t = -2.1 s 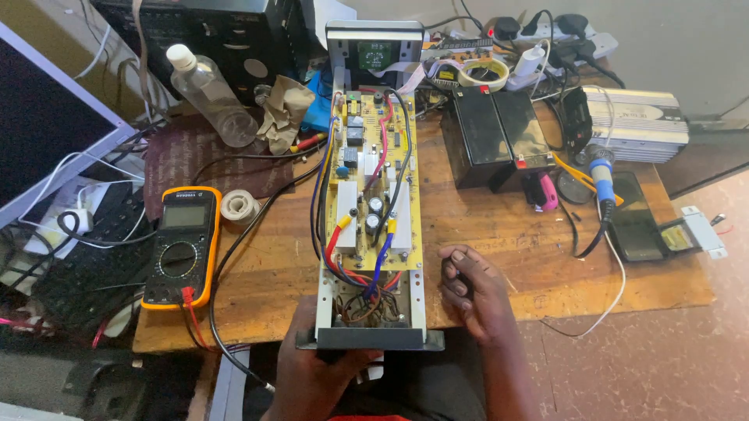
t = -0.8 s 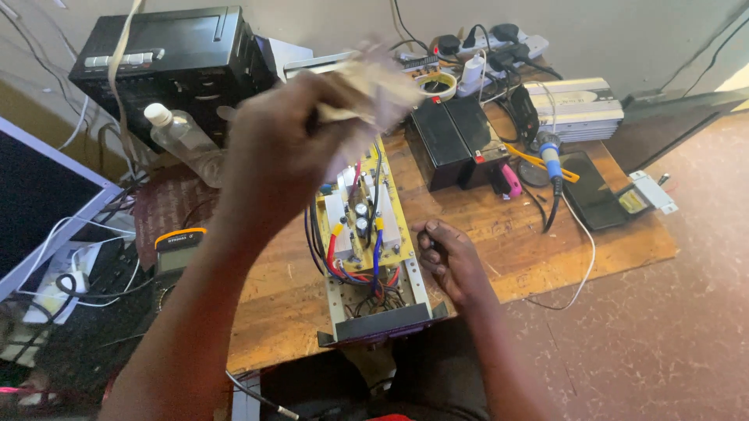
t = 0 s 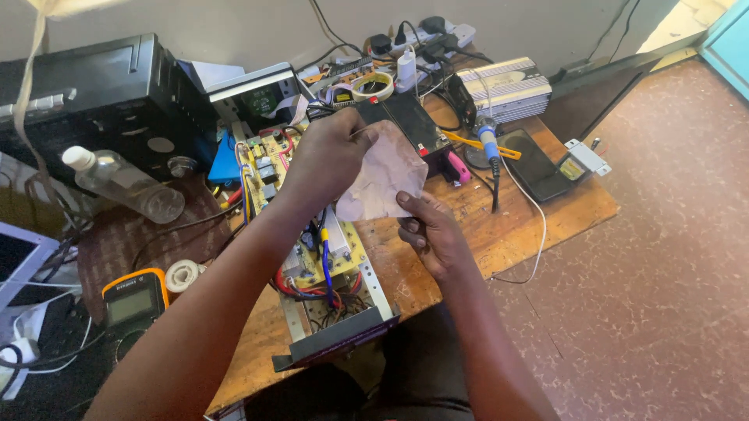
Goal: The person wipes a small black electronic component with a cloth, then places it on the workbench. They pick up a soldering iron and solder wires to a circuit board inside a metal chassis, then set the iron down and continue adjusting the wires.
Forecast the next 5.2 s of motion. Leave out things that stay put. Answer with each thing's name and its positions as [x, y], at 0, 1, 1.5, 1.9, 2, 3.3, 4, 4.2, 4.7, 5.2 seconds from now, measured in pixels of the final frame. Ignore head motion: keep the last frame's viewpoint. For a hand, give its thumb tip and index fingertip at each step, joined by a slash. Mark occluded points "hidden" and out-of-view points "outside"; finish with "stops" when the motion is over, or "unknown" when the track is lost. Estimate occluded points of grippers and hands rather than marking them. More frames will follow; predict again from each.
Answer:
crumpled brown paper: [384, 175] [415, 174] [403, 180] [393, 158] [405, 163] [407, 145] [412, 162] [418, 154] [417, 155] [402, 153]
left hand: [371, 132]/[366, 139] [382, 166]/[390, 128] [386, 168]/[401, 159] [359, 145]/[381, 141] [388, 161]/[406, 162] [388, 162]/[377, 140] [401, 181]/[381, 144] [404, 190]/[386, 146] [384, 186]/[402, 136] [373, 159]/[369, 149]
right hand: [399, 196]/[396, 193] [445, 139]/[418, 137] [432, 160]/[429, 165] [444, 165]/[430, 166] [439, 158]/[415, 172] [414, 176]/[416, 184] [417, 186]/[415, 190] [426, 184]/[422, 190] [418, 191]/[422, 197] [415, 211]/[413, 216]

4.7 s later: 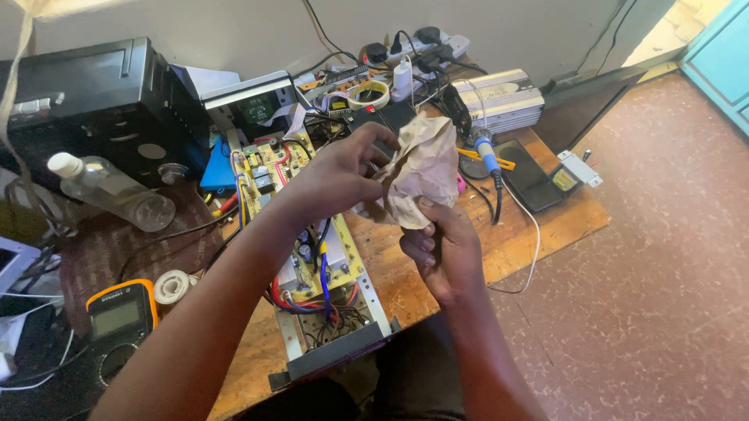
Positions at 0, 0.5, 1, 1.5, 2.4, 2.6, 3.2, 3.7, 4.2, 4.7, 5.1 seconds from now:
crumpled brown paper: [419, 170] [404, 166] [406, 204] [384, 203] [417, 184] [418, 178] [399, 131] [410, 125] [395, 139] [403, 155] [391, 150]
left hand: [385, 200]/[403, 149] [373, 172]/[369, 161] [391, 182]/[369, 191] [379, 177]/[378, 179] [361, 171]/[393, 159] [382, 167]/[398, 165] [380, 150]/[386, 111] [379, 156]/[368, 94] [376, 149]/[380, 107] [398, 157]/[387, 145] [378, 142]/[376, 116]
right hand: [419, 204]/[423, 211] [415, 225]/[413, 230] [428, 138]/[407, 136] [392, 159]/[374, 152] [419, 206]/[429, 126] [399, 193]/[418, 153] [417, 170]/[433, 129] [457, 143]/[481, 112] [405, 185]/[417, 140] [415, 179]/[422, 162] [409, 175]/[413, 152]

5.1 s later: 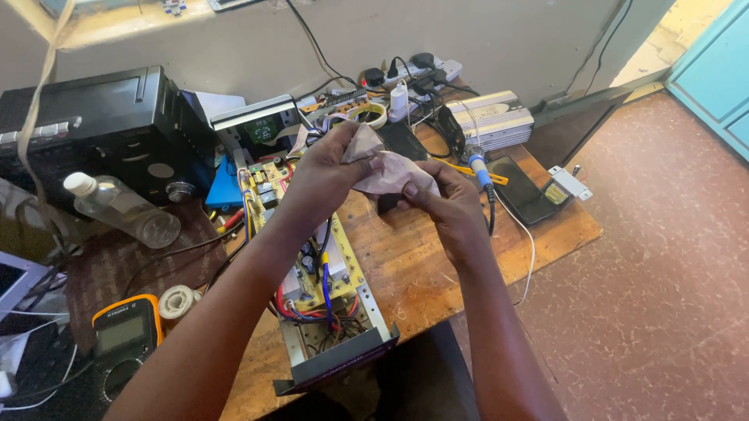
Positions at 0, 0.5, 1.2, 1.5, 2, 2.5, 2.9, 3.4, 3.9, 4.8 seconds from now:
crumpled brown paper: [389, 166] [389, 174] [393, 181] [400, 182] [382, 172] [382, 184] [385, 181] [382, 180] [386, 180] [378, 178]
left hand: [377, 159]/[374, 135] [380, 162]/[388, 156] [391, 179]/[395, 168] [391, 185]/[390, 168] [393, 169]/[390, 153] [383, 184]/[384, 158] [381, 175]/[382, 161] [391, 191]/[387, 171] [392, 178]/[386, 166] [369, 160]/[376, 165]
right hand: [407, 189]/[409, 168] [393, 188]/[397, 183] [391, 191]/[404, 179] [399, 188]/[415, 184] [394, 180]/[402, 173] [386, 195]/[394, 178] [377, 202]/[391, 171] [395, 183]/[403, 181] [393, 176]/[398, 166] [373, 185]/[387, 163]

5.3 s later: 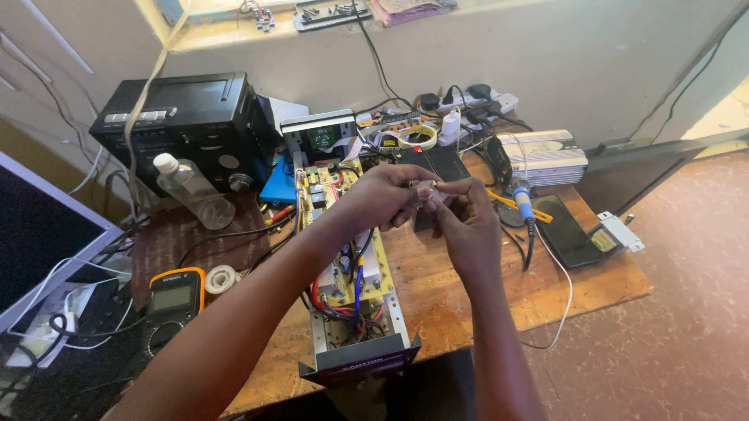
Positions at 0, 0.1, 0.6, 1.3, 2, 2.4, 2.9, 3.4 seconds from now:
crumpled brown paper: [425, 193] [424, 194] [310, 33] [324, 7] hidden hidden hidden hidden
open metal chassis with yellow circuit board: [339, 243] [339, 243] [339, 243] [339, 243] [339, 243] [337, 241] [334, 239] [330, 258]
left hand: [423, 190]/[432, 181] [423, 193]/[434, 186] [304, 40]/[317, 22] [329, 4]/outside [275, 378]/[287, 348] [319, 402]/[326, 356] [318, 380]/[324, 357] [295, 408]/[312, 378]
right hand: [429, 200]/[440, 189] [432, 203]/[437, 195] [414, 263]/[402, 261] [414, 260]/[405, 261] [414, 291]/[404, 286] [399, 384]/[382, 336] [369, 379]/[378, 337] [356, 414]/[372, 348]

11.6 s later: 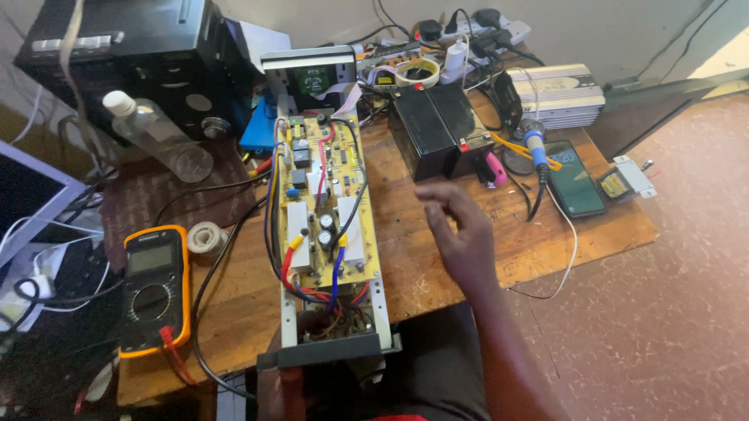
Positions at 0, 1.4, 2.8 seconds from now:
open metal chassis with yellow circuit board: hidden [300, 292] [338, 236]
right hand: [432, 203]/[418, 192] [450, 134]/[447, 147] [442, 241]/[466, 218]

